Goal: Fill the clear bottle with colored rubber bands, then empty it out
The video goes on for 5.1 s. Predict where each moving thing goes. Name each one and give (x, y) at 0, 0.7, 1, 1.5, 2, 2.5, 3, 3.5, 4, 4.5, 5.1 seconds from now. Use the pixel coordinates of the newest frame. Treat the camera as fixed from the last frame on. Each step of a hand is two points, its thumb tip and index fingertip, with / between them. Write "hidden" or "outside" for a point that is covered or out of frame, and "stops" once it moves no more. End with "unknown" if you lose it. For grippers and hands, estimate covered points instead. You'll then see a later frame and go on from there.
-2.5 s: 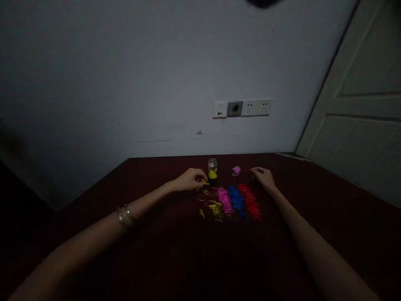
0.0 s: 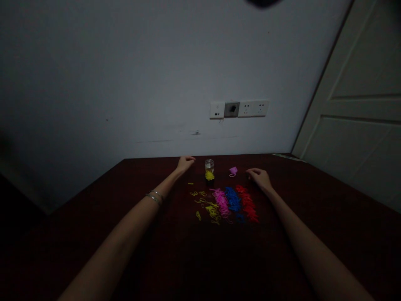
bunch of yellow rubber bands: (201, 196) (201, 196) (201, 196) (195, 191) (190, 188) (190, 191) (197, 198) (201, 200) (203, 203) (199, 202) (200, 166)
left hand: (193, 162)/(196, 161) (187, 170)/(189, 168) (186, 171)/(189, 169) stops
right hand: (248, 171)/(247, 173) (244, 154)/(240, 155) (201, 184)/(193, 183) (193, 189)/(186, 186) (194, 187)/(188, 190) (192, 189)/(187, 193) (202, 194)/(196, 200) (208, 197)/(201, 200) (212, 211)/(205, 206) (204, 201)/(199, 202) (201, 165)/(198, 165)

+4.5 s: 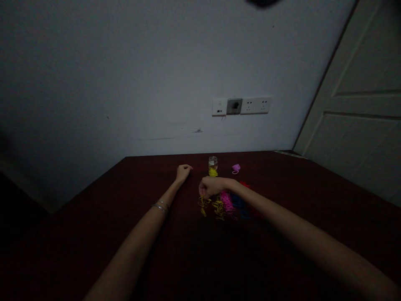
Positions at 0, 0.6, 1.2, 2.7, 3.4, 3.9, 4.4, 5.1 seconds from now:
bunch of yellow rubber bands: (203, 199) (204, 163) (210, 155) hidden hidden hidden hidden hidden
left hand: (189, 168)/(193, 169) (189, 168)/(193, 169) (190, 169)/(193, 169) (190, 169)/(193, 170) (204, 188)/(207, 188) (224, 217)/(220, 200) (220, 211)/(219, 205) (212, 206)/(213, 207)
right hand: (207, 198)/(203, 199) (205, 162)/(202, 163) (211, 155)/(210, 155) (216, 154)/(213, 155) (235, 175)/(229, 176) (238, 179)/(235, 179) (243, 182)/(238, 182) (244, 182)/(239, 182)

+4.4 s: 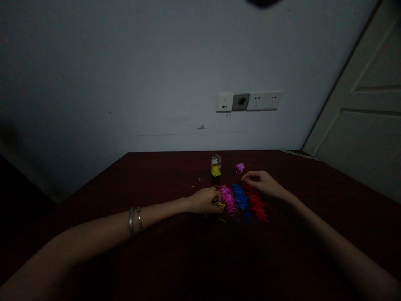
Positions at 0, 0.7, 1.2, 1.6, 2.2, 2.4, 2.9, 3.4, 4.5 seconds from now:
bunch of yellow rubber bands: (220, 205) (217, 204) (214, 152) (217, 154) (216, 157) hidden hidden hidden hidden
left hand: (221, 211)/(220, 205) (214, 207)/(214, 207) (211, 155)/(212, 156) (215, 155)/(215, 156) (214, 157)/(216, 157) (214, 153)/(216, 155) (189, 162)/(190, 164) (186, 165)/(189, 166) (186, 166)/(189, 167)
right hand: (248, 182)/(241, 182) (248, 183)/(242, 182) (249, 182)/(243, 182) (249, 182)/(243, 183) (249, 183)/(243, 183) (249, 183)/(243, 183) (234, 190)/(228, 191) (199, 185)/(195, 185) (200, 188)/(195, 192)

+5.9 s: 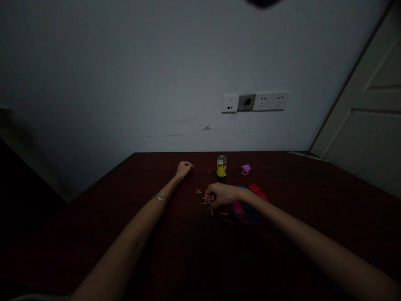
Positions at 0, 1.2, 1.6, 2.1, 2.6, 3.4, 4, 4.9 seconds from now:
bunch of yellow rubber bands: (207, 202) (218, 161) (221, 155) (221, 156) hidden hidden hidden hidden
left hand: (190, 166)/(194, 168) (191, 167)/(194, 168) (191, 167)/(194, 168) (190, 167)/(194, 168) (191, 167)/(194, 168) (210, 173)/(208, 169) (209, 172)/(209, 172) (200, 193)/(201, 194)
right hand: (213, 208)/(206, 204) (219, 159)/(214, 159) (221, 153)/(217, 154) (223, 154)/(219, 156) (230, 152)/(228, 154) (276, 178)/(274, 178) stops

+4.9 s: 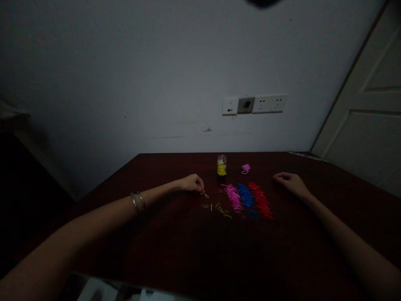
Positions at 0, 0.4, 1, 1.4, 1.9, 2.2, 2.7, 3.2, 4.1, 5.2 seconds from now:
bunch of yellow rubber bands: (204, 194) (212, 202) (224, 208) (221, 208) (218, 192) (217, 162) (222, 155) (221, 155) hidden hidden
left hand: (201, 191)/(203, 192) (211, 201)/(213, 202) (230, 220)/(226, 208) (218, 212)/(222, 211) (213, 193)/(218, 194) (215, 162)/(219, 163) (220, 155)/(222, 155) (220, 155)/(223, 155) (197, 161)/(198, 162) (196, 166)/(198, 164)
right hand: (275, 178)/(274, 179) (275, 178)/(274, 179) (275, 178)/(274, 179) (275, 178)/(274, 179) (275, 178)/(274, 179) (275, 178)/(273, 178) (275, 178)/(273, 179) (275, 178)/(273, 179) (275, 178)/(273, 179) (215, 187)/(210, 188)

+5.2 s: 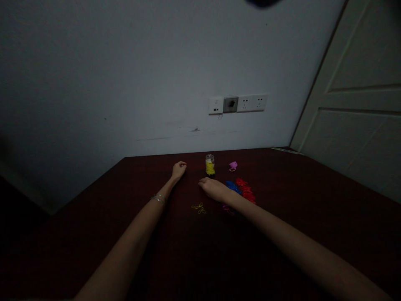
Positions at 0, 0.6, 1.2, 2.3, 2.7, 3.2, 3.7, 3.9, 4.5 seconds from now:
bunch of yellow rubber bands: (199, 208) (199, 208) (198, 206) (198, 188) (210, 152) (209, 156) hidden hidden hidden
right hand: (205, 187)/(200, 188) (203, 187)/(197, 188) (202, 216)/(191, 204) (203, 190)/(198, 190) (212, 151)/(209, 151) (211, 154)/(208, 154) (207, 158)/(204, 157) (209, 196)/(201, 195) (208, 210)/(204, 214)

